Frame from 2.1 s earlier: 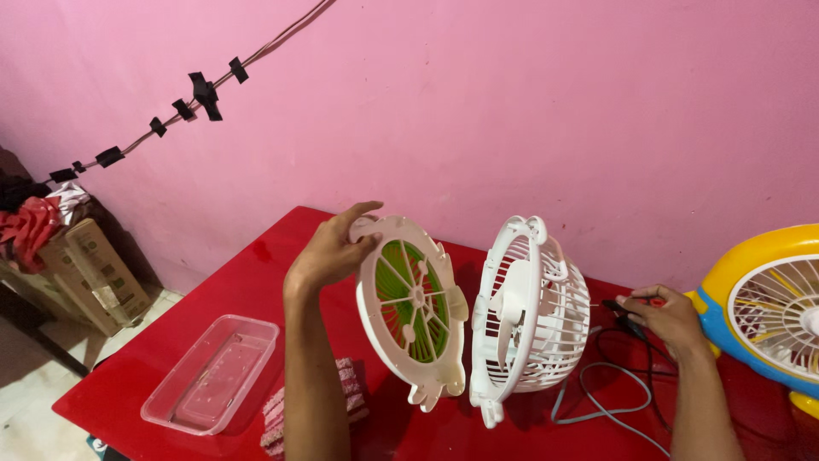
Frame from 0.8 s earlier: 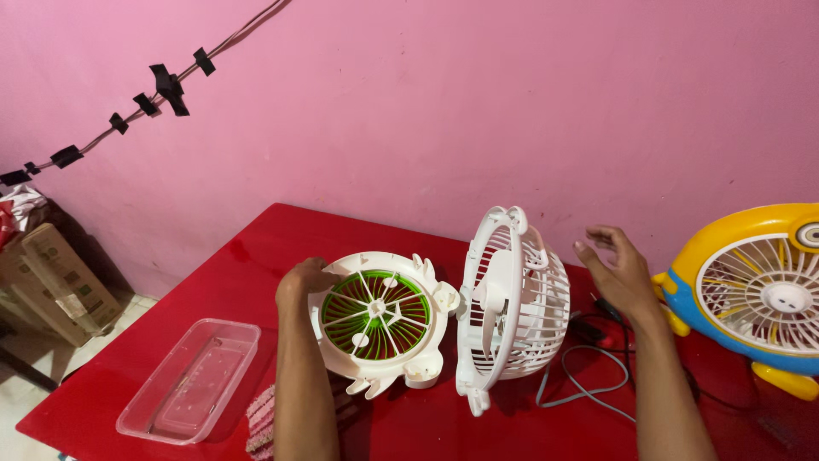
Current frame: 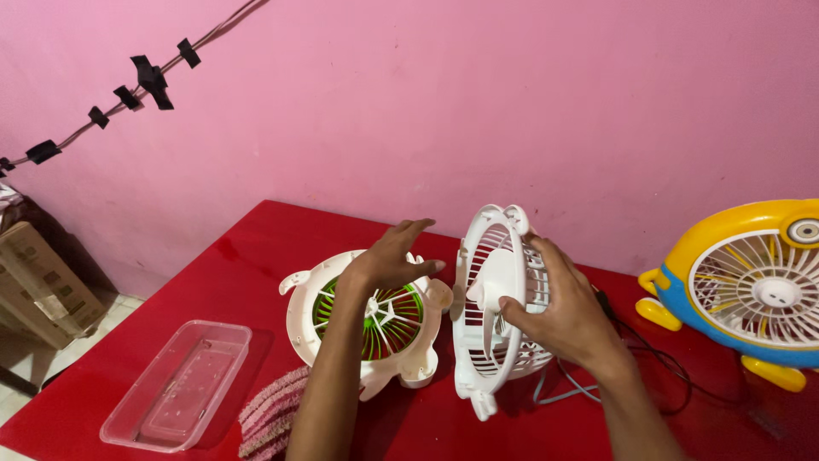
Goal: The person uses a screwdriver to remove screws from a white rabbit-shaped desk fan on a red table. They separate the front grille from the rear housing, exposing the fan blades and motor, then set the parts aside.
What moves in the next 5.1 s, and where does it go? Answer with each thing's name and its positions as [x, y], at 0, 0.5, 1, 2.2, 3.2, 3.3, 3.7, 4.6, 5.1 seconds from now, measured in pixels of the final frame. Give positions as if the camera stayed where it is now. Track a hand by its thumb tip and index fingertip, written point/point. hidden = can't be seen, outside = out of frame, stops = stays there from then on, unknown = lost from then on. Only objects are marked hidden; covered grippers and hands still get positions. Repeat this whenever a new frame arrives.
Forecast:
white rear fan housing with blades: [502, 305] [513, 310] [526, 321] [528, 295] [529, 293] [528, 293] [526, 297] [520, 279] [522, 269]
left hand: [445, 270]/[429, 219] [428, 273]/[416, 224] [471, 288]/[481, 242] [485, 276]/[485, 234] [505, 272]/[509, 227] [504, 273]/[510, 226] [476, 268]/[510, 225] [480, 247]/[498, 211] [466, 245]/[477, 212]
right hand: [503, 303]/[532, 232] [557, 305]/[545, 242] [595, 308]/[571, 257] [574, 255]/[576, 227] [562, 222]/[568, 206] [568, 220]/[569, 205] [595, 287]/[598, 237] [584, 252]/[589, 225] [584, 242]/[598, 218]

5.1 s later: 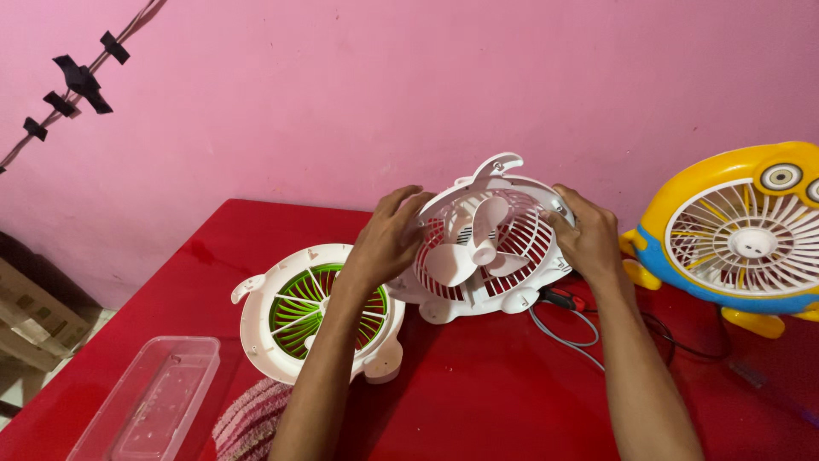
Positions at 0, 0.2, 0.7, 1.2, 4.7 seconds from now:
white and green front fan grille: [322, 311] [322, 311] [322, 311] [322, 311] [439, 369]
left hand: [423, 230]/[430, 195] [420, 220]/[424, 189] [425, 230]/[417, 174] [493, 264]/[496, 205] outside
right hand: [544, 212]/[556, 186] [544, 207]/[558, 182] [536, 218]/[550, 180] [649, 210]/[668, 175] [762, 385]/[756, 378]

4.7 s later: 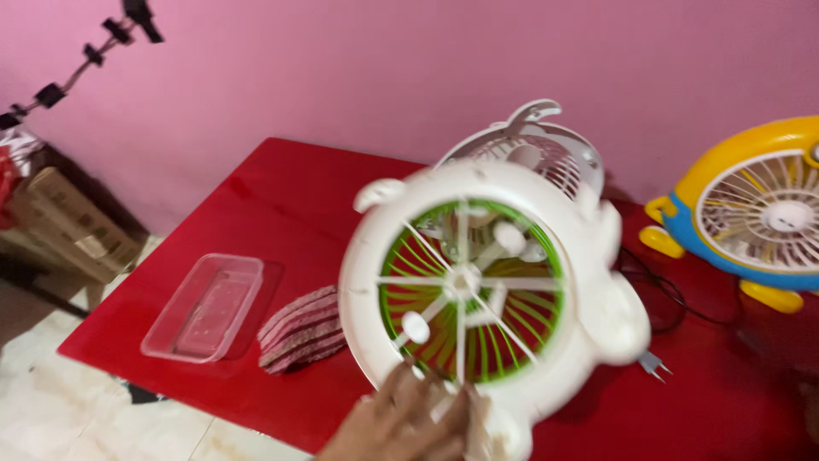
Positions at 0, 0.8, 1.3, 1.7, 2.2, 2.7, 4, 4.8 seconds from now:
white and green front fan grille: [468, 288] [554, 371] [550, 365] [550, 363] [550, 363] [547, 362] [624, 363] [533, 384]
purple toothbrush: hidden [817, 356] [783, 346] [764, 350] [742, 363] [735, 363] [758, 379] [758, 379]
left hand: [445, 416]/[465, 406] outside/[507, 458] [484, 447]/[501, 447] [480, 430]/[495, 428] outside/[531, 415] [578, 394]/[583, 338] [623, 409]/[638, 365] [498, 452]/[535, 405]
right hand: [792, 362]/[787, 356] outside [790, 368]/[795, 343] [771, 368]/[773, 344] [756, 382]/[755, 364] [750, 382]/[748, 364] [715, 369]/[764, 326] [591, 421]/[592, 357]

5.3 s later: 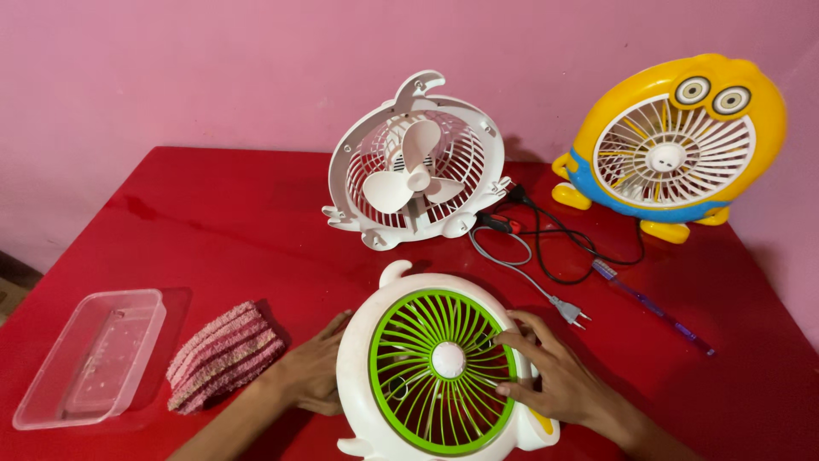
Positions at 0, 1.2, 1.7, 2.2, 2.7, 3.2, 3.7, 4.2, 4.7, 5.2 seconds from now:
white and green front fan grille: [442, 366] [455, 354] [465, 342] stops
left hand: [367, 405]/[396, 341] [361, 381]/[359, 308] [364, 357]/[370, 303] [381, 343]/[379, 297] [448, 380]/[447, 300] [444, 380]/[443, 302] [437, 384]/[443, 304] stops
right hand: [501, 391]/[497, 341] [509, 368]/[507, 331] [518, 356]/[521, 321] [524, 356]/[522, 320] [500, 343]/[497, 288] [460, 350]/[467, 323] [464, 349]/[467, 327] [457, 354]/[465, 315] [459, 349]/[471, 327] [476, 350]/[455, 330]

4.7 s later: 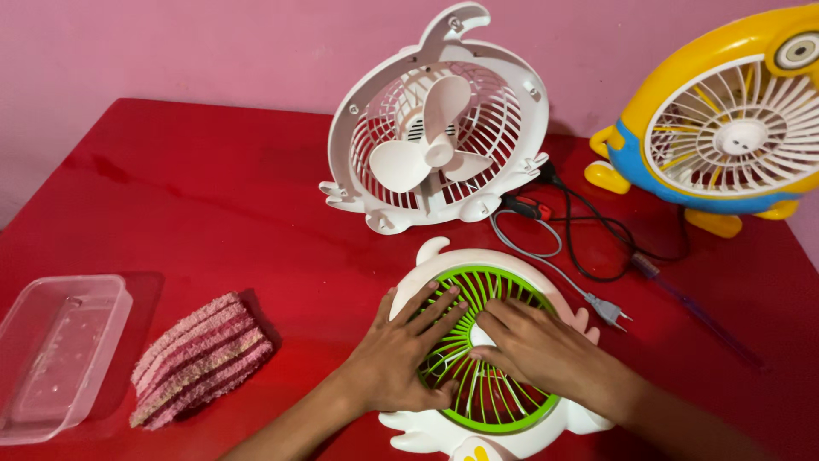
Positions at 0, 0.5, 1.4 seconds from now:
right hand: [475, 356]/[490, 331] [496, 360]/[473, 335] [500, 361]/[473, 341]

